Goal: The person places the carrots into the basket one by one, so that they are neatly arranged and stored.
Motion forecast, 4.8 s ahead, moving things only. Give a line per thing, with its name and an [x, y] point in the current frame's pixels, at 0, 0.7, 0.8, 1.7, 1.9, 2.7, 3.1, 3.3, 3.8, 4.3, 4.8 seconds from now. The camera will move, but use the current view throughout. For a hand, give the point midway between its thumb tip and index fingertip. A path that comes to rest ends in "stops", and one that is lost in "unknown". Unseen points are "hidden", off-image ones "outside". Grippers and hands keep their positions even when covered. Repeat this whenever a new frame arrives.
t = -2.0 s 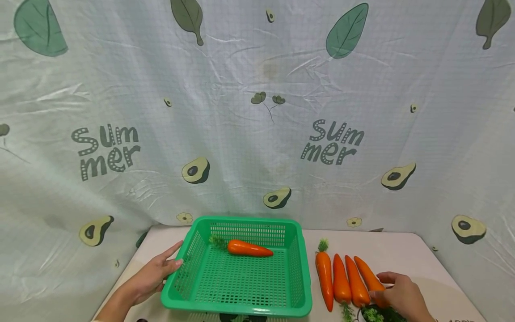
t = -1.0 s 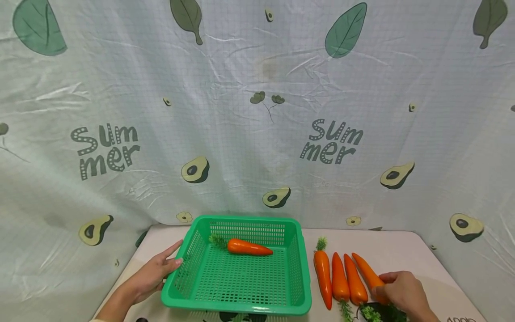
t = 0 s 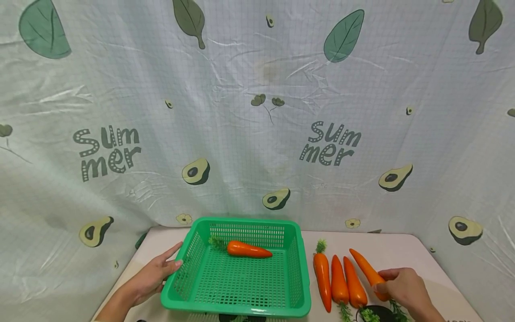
orange carrot with green leaves: [369, 271] [369, 267] [370, 266] [370, 261] [369, 260] [363, 255] [359, 253] [356, 252] [349, 251] [343, 249] [333, 246]
right hand: [372, 284] [372, 280] [373, 279] [374, 275] [373, 273] [369, 266] [364, 263] [361, 262] [354, 260] [349, 258] [340, 256]

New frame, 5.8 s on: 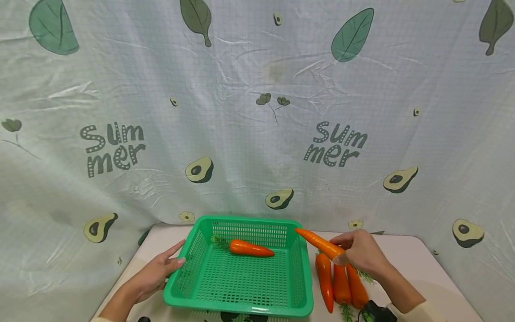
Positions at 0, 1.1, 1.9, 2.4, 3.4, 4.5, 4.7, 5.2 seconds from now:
orange carrot with green leaves: [322, 244] [304, 244] [295, 246] [287, 245] [272, 246] [261, 249] [259, 249] [255, 248]
right hand: [329, 254] [312, 254] [301, 254] [294, 254] [281, 254] [269, 254] [266, 254] [262, 252]

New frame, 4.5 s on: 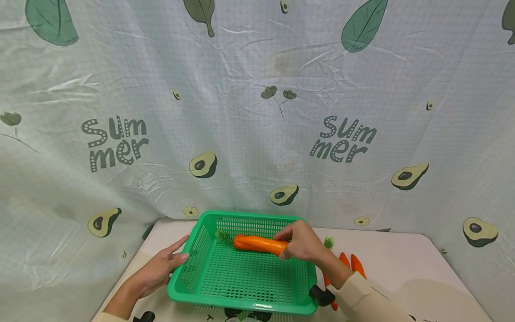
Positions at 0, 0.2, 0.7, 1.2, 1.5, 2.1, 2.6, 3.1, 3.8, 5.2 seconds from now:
orange carrot with green leaves: [266, 245] [263, 246] [259, 244] [256, 243] [253, 243] [251, 242] [250, 243] [250, 244] [249, 246] [252, 249]
right hand: [274, 250] [271, 251] [267, 248] [263, 246] [262, 246] [259, 246] [258, 246] stops

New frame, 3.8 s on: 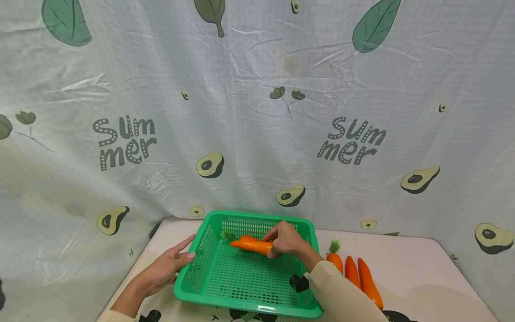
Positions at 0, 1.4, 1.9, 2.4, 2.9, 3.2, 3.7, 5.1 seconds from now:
orange carrot with green leaves: [255, 247] [257, 250] [256, 251] [256, 254] stops

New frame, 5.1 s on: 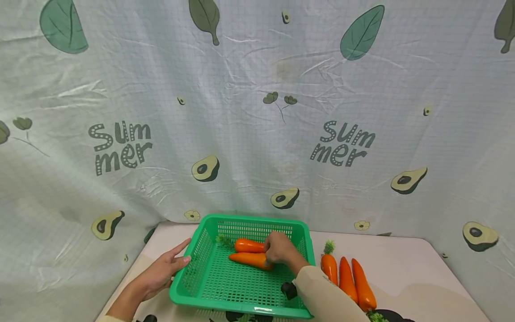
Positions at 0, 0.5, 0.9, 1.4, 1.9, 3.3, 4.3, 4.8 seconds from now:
right hand: [266, 258] [263, 247] [279, 236] [297, 239] [308, 241] [333, 257] [354, 282] [360, 289]

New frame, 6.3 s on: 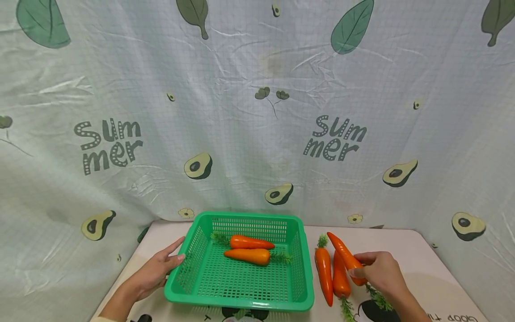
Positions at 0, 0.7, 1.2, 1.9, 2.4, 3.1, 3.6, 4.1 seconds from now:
orange carrot with green leaves: [347, 256] [336, 251] [327, 249] [315, 248] [306, 246] [289, 243] [279, 243] [272, 244]
right hand: [347, 265] [339, 260] [330, 258] [319, 257] [311, 255] [294, 252] [284, 251] [277, 252]

